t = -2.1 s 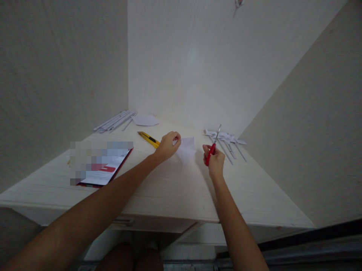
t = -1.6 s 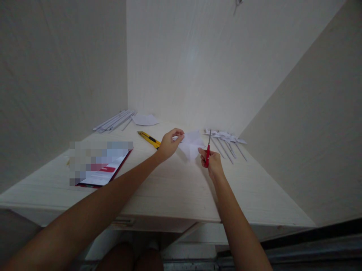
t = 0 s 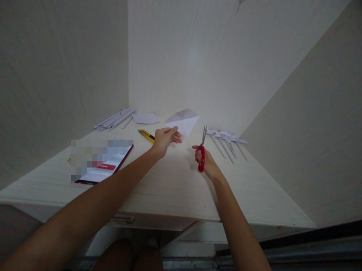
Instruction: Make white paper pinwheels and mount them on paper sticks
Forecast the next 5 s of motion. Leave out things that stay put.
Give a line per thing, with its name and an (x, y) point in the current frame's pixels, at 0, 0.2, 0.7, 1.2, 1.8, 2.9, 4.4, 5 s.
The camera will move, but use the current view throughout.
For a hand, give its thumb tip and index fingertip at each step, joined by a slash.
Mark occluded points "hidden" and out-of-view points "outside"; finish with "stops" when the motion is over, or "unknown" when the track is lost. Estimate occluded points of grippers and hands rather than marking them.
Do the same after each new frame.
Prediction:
left hand: (178, 128)/(179, 134) (177, 127)/(178, 134) (181, 130)/(180, 138) (183, 132)/(182, 140) stops

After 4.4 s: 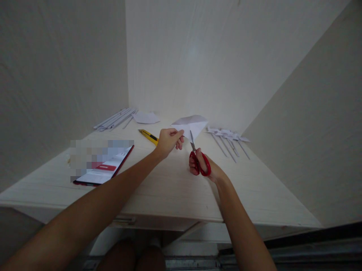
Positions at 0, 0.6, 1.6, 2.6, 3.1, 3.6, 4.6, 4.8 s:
creased white paper square: (190, 125) (190, 125) (190, 127) (189, 126) (189, 126) (189, 126) (182, 126) (184, 134)
red-handled scissors: (197, 156) (198, 155) (199, 156) (200, 157) (200, 156) (200, 157) (212, 149) (211, 153)
left hand: (184, 132)/(183, 139) (184, 132)/(183, 139) (184, 132)/(183, 140) (184, 133)/(182, 140) (184, 133)/(182, 141) (183, 133)/(181, 141) (176, 130)/(173, 130) (175, 136)/(175, 132)
right hand: (196, 148)/(194, 162) (196, 147)/(195, 163) (195, 148)/(196, 165) (194, 150)/(197, 165) (193, 150)/(199, 165) (192, 151)/(199, 165) (208, 151)/(211, 153) (209, 156)/(212, 156)

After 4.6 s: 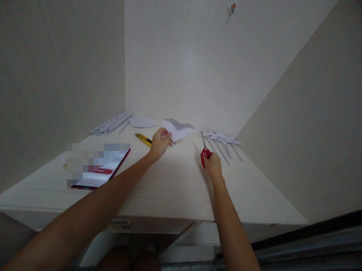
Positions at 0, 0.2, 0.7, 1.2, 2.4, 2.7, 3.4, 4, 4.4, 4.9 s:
creased white paper square: (178, 130) (179, 138) (184, 157) (184, 158) (183, 164) (183, 164) (187, 160) (186, 159) stops
red-handled scissors: (205, 152) (204, 156) (203, 159) (209, 165) stops
left hand: (172, 134)/(169, 134) (171, 139)/(171, 136) (173, 154)/(178, 157) (177, 163)/(183, 158) (179, 165)/(183, 160) (179, 165)/(183, 162) (182, 163)/(178, 164) (187, 168)/(181, 166) (185, 165)/(180, 167) (180, 163)/(180, 165)
right hand: (202, 154)/(205, 156) (204, 159)/(207, 159) (205, 158)/(206, 158) (189, 156)/(188, 156) (188, 159)/(182, 158) (187, 159)/(182, 157) (198, 154)/(194, 152) (190, 155)/(188, 157) (190, 155)/(188, 155) (189, 159)/(184, 160)

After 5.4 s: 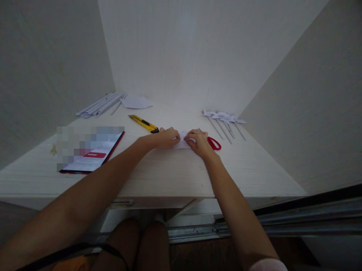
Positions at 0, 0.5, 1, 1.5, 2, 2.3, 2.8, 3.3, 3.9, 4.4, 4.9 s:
right hand: (187, 140)/(184, 141) (187, 141)/(184, 142) (189, 142)/(184, 141) (199, 135)/(191, 134) (199, 141)/(192, 136) (198, 140)/(190, 139) (197, 140)/(196, 137) (188, 142)/(185, 142) (189, 143)/(184, 145) (185, 139)/(183, 140) (185, 140)/(184, 140)

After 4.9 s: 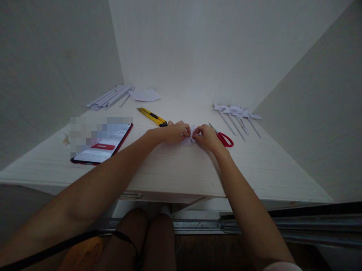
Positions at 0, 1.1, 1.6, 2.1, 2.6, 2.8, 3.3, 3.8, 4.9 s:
left hand: (183, 137)/(188, 142) (187, 135)/(192, 139) (186, 136)/(192, 139) (184, 134)/(190, 138) (177, 126)/(180, 125) (176, 127)/(180, 125) (182, 135)/(185, 135) (187, 132)/(187, 133) (187, 136)/(190, 139)
right hand: (194, 135)/(193, 135) (194, 136)/(191, 134) (194, 134)/(192, 135) (201, 137)/(191, 137) (202, 137)/(191, 137) stops

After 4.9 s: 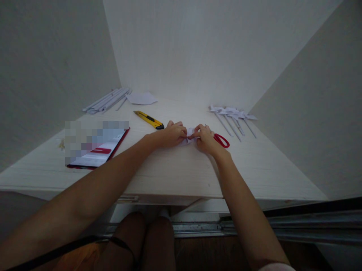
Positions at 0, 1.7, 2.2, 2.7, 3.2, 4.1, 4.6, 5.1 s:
creased white paper square: (189, 136) (190, 137) (189, 141) (191, 146) (193, 153) (193, 155) (193, 159) (192, 160)
yellow utility knife: (149, 120) (149, 120) (149, 120) (156, 103) (208, 142) (205, 145) (207, 151) (207, 153)
right hand: (200, 139)/(189, 140) (197, 140)/(189, 138) (158, 113)/(159, 116) (153, 109)/(154, 108) (199, 149)/(198, 147) (195, 150)/(196, 149) (194, 153)/(197, 156) (192, 155)/(196, 158)

